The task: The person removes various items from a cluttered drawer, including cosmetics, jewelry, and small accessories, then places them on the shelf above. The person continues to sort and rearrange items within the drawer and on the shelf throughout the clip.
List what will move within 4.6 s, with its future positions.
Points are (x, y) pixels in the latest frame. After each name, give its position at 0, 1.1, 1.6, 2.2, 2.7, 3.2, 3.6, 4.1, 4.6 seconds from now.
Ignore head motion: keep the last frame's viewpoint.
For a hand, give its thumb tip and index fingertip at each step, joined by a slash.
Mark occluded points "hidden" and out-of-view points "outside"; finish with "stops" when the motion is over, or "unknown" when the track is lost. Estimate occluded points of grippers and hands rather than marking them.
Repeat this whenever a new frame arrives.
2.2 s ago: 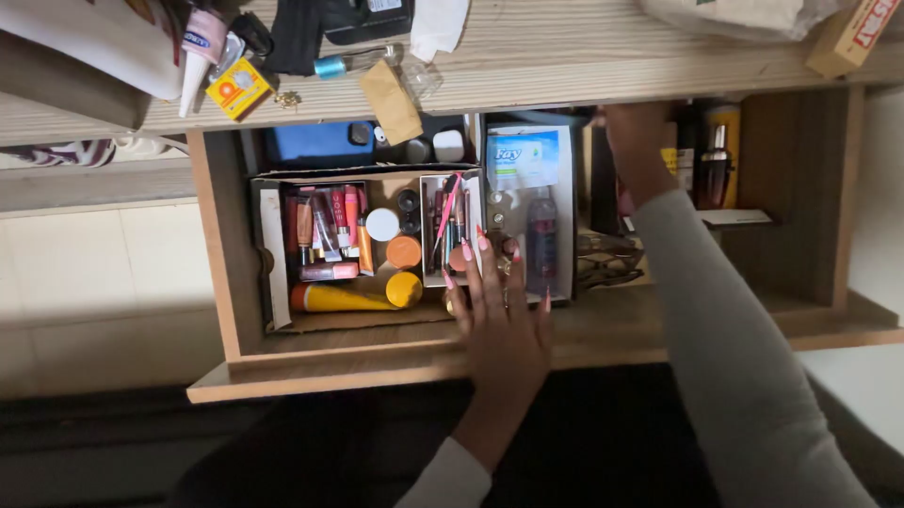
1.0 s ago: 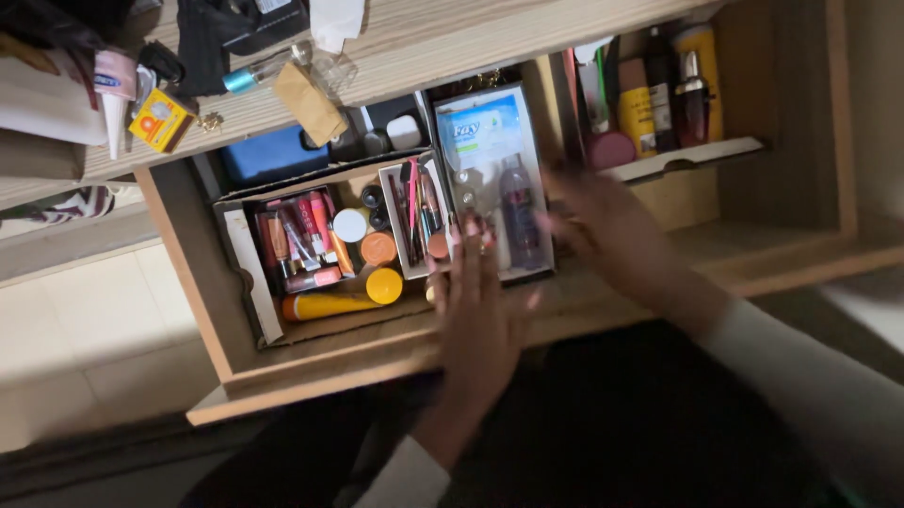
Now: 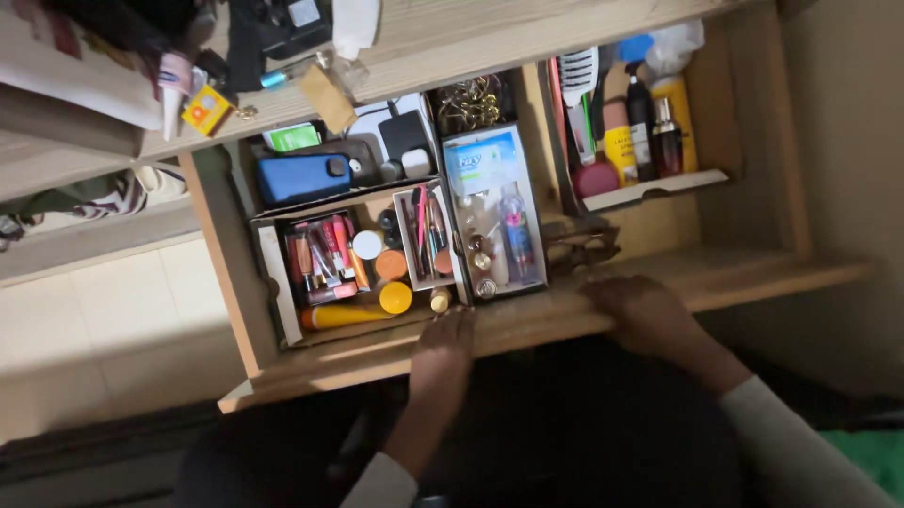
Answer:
wooden drawer: (508, 205) (504, 196) (490, 203) (504, 182) stops
gold hoop jewelry: hidden hidden hidden hidden hidden outside (473, 131) (495, 132) (450, 102)
left hand: (465, 326)/(471, 310) (467, 323)/(466, 318) (466, 331)/(469, 322) outside outside outside (461, 138)/(455, 124) (485, 144)/(489, 124) (458, 102)/(456, 104)
right hand: (604, 322)/(583, 294) (618, 287)/(636, 290) (545, 203)/(522, 175) (495, 150)/(489, 142) (504, 150)/(488, 137) (546, 135)/(537, 120) (501, 145)/(498, 116) (507, 152)/(505, 125) (529, 147)/(515, 117)

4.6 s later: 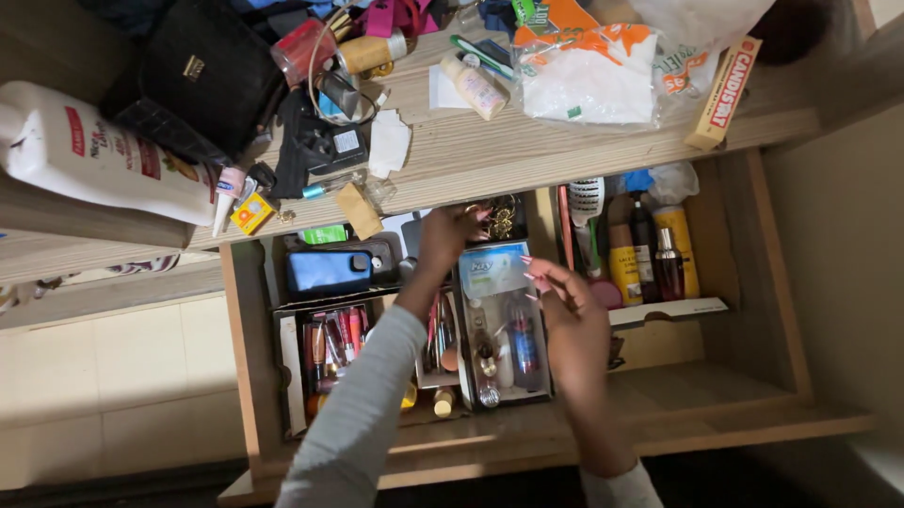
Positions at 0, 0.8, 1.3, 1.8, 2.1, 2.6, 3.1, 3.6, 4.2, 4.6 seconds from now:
small cream lotion bottle: (476, 87) (476, 87) (476, 87) (476, 87) (476, 87) (474, 74) (522, 322) (485, 345) (505, 349) (503, 305)
left hand: (485, 217)/(482, 217) (473, 222)/(474, 221) (482, 242)/(483, 229) (424, 197)/(423, 159) (481, 100)/(455, 108) (476, 99)/(431, 62) (483, 322)/(514, 310) (458, 340)/(498, 356) (502, 354)/(514, 334) (503, 299)/(498, 260)
right hand: (548, 291)/(536, 263) (564, 286)/(554, 263) (561, 286)/(553, 262) (550, 297)/(557, 255) (557, 291)/(555, 262) (558, 288)/(556, 262) (555, 284)/(541, 244) (513, 312)/(499, 280) (505, 312)/(494, 283) (564, 291)/(561, 256)

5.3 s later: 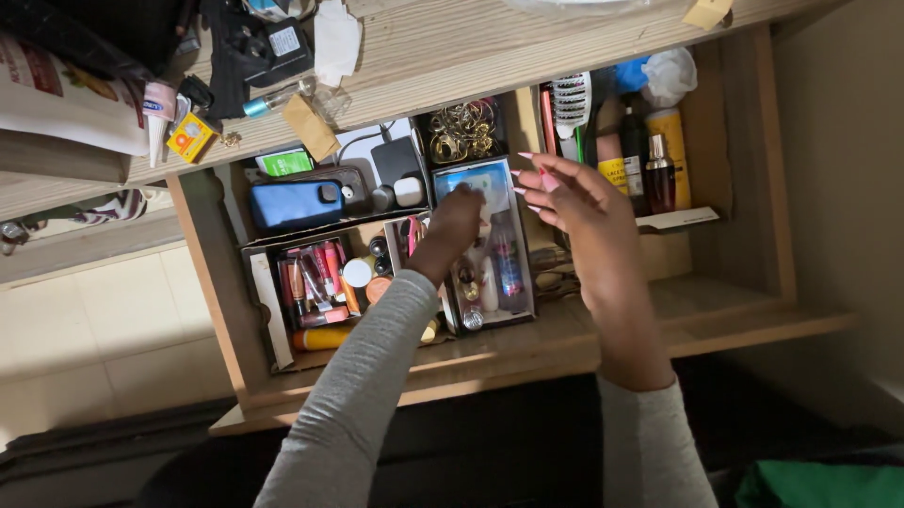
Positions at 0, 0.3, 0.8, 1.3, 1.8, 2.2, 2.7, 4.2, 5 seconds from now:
small cream lotion bottle: (483, 226) (480, 230) (480, 233) (473, 235) (463, 238) stops
tan cardboard piece: (309, 127) (309, 127) (309, 127) (309, 127) (309, 127) (306, 97) (389, 41) hidden (359, 65)
white crumpled paper: (336, 41) (336, 41) (336, 41) (336, 41) (336, 41) (336, 41) outside outside outside
glass vial with teal cap: (274, 99) (274, 99) (274, 99) (274, 99) (274, 99) (274, 99) (274, 99) outside outside
left hand: (480, 220)/(480, 207) (475, 215)/(473, 206) (476, 221)/(476, 215) (481, 216)/(477, 207) (339, 147)/(280, 106) (367, 121)/(335, 82) (394, 56)/(385, 32) outside outside
right hand: (545, 182)/(534, 156) (538, 186)/(525, 157) (534, 188)/(521, 157) (530, 187)/(521, 160) (526, 173)/(517, 151) (524, 178)/(512, 158) (520, 183)/(507, 161) stops

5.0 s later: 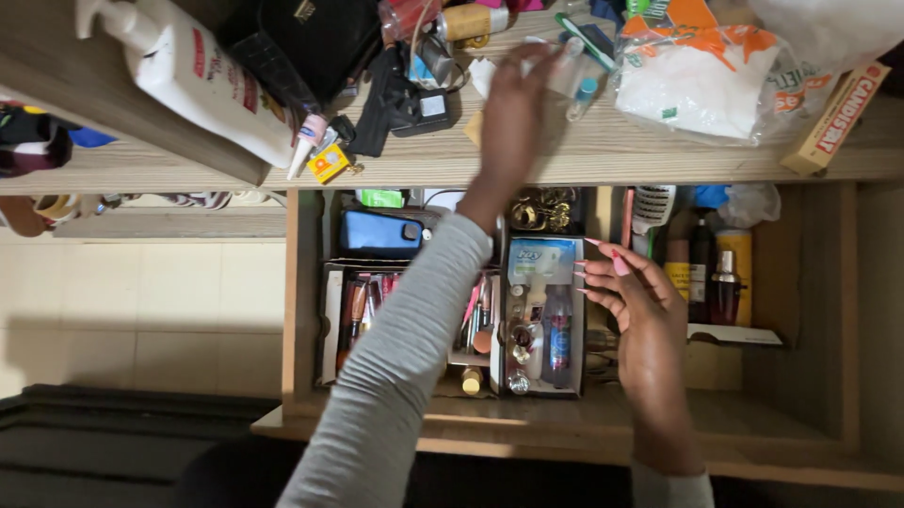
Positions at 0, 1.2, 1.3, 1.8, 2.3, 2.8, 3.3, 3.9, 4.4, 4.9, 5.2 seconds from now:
white sachet with teal mark: (559, 71) (578, 279) (592, 275) (624, 268) (617, 268) (637, 256) (565, 269) (541, 257) (541, 253) stops
blue wet wipes pack: (542, 261) (542, 261) (542, 261) (553, 258) (557, 259) (524, 239) (461, 349) (466, 348) (465, 344) (500, 347) (558, 275)
left hand: (551, 89)/(557, 47) (566, 277)/(566, 227) (536, 259)/(546, 230) (539, 251)/(540, 245) (540, 252)/(543, 243) (499, 245)/(497, 236) (435, 346)/(431, 329) (442, 340)/(442, 323) (438, 327)/(444, 317) (426, 314)/(419, 286) (435, 327)/(417, 293)
right hand: (617, 264)/(605, 246) (591, 277)/(594, 269) (613, 279)/(615, 268) (641, 273)/(645, 267) (635, 275)/(637, 270) (655, 278)/(671, 265) (575, 282)/(589, 275) (568, 284)/(564, 270) (548, 254)/(540, 269) (518, 336)/(528, 314) (583, 277)/(602, 276)

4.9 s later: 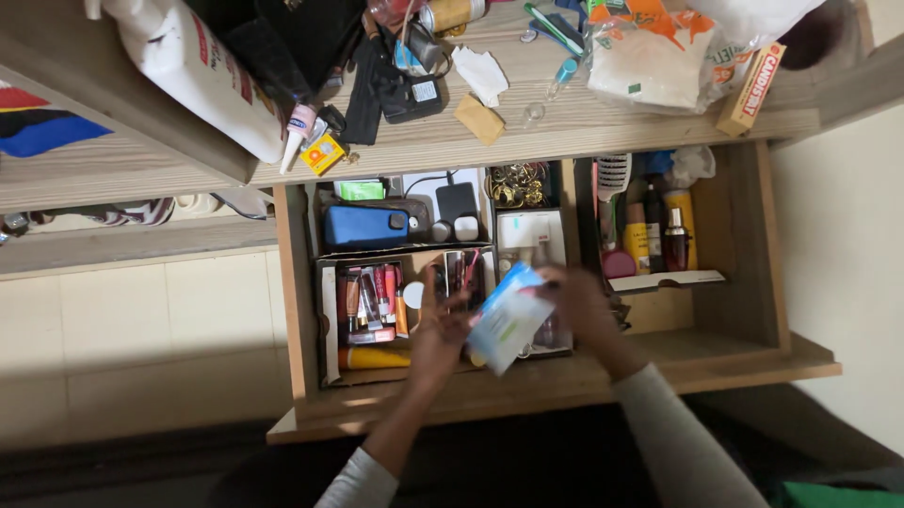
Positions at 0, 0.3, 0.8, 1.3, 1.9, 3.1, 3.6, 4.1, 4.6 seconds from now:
blue wet wipes pack: (510, 317) (540, 250) (532, 236) stops
black charger with white label: (417, 97) (417, 97) (417, 97) (417, 97) (417, 97) (435, 272) (450, 268) (413, 219) hidden
left hand: (441, 294)/(426, 271) (446, 308)/(422, 278) (442, 310)/(435, 284) (445, 313)/(445, 289) (402, 285)/(405, 260) (416, 284)/(405, 233) (423, 281)/(418, 247) (397, 220)/(389, 207) (412, 194)/(418, 191)
right hand: (524, 305)/(528, 285) (564, 249)/(580, 245) (535, 250)/(556, 239) (527, 262)/(522, 237) (498, 181)/(484, 158) (412, 283)/(437, 254) (449, 292)/(451, 243) (485, 253)/(498, 207) (503, 243)/(506, 210)

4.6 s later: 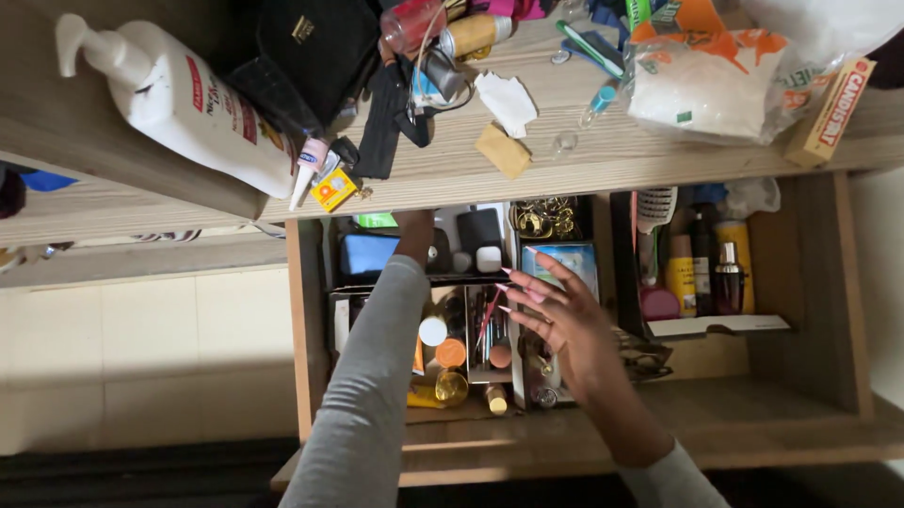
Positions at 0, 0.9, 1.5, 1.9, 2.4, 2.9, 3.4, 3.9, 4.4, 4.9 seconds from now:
red perfume bottle with gold cap: (415, 23) (435, 16) outside (556, 153) (643, 146) (664, 142) stops
tan bottle with silver cap: (475, 34) (475, 34) (475, 34) (475, 34) (475, 34) (475, 34) (485, 42) (589, 174) (595, 158) (617, 155)
left hand: (438, 219)/(444, 215) (411, 21)/outside (371, 45)/outside (545, 170)/(528, 136) (631, 173)/(607, 132) (534, 125)/(501, 87) (458, 43)/(452, 24) (584, 198)/(566, 169) (587, 186)/(564, 153) (519, 133)/(498, 111)
right hand: (533, 296)/(538, 255) (568, 285)/(546, 260) (580, 280)/(559, 257) (651, 256)/(641, 223) (677, 251)/(670, 219) (682, 249)/(673, 218) (678, 249)/(655, 223) (685, 241)/(680, 204) (672, 246)/(666, 212) (659, 249)/(670, 192)

